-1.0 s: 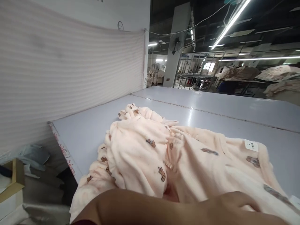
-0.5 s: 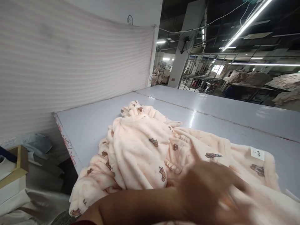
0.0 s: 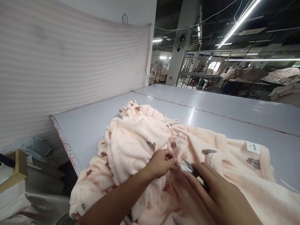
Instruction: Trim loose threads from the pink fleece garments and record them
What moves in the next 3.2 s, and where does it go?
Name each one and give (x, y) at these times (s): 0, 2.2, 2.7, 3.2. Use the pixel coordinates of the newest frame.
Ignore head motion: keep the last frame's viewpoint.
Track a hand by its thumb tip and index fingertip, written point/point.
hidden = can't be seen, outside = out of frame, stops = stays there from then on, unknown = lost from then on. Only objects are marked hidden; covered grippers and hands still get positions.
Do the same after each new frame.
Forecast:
pink fleece garment bundle: (176, 164) (169, 176) (158, 171) (162, 167)
green and black thread snips: (194, 173) hidden hidden (233, 185)
left hand: (178, 160)/(176, 161) outside/(226, 222) (112, 115)/(111, 119) (148, 132)/(148, 127)

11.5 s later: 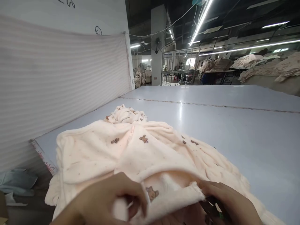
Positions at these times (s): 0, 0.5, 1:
green and black thread snips: (212, 211) (201, 185) (194, 169)
left hand: (139, 223)/(143, 216) (160, 195)/(167, 190) (108, 170)/(106, 149)

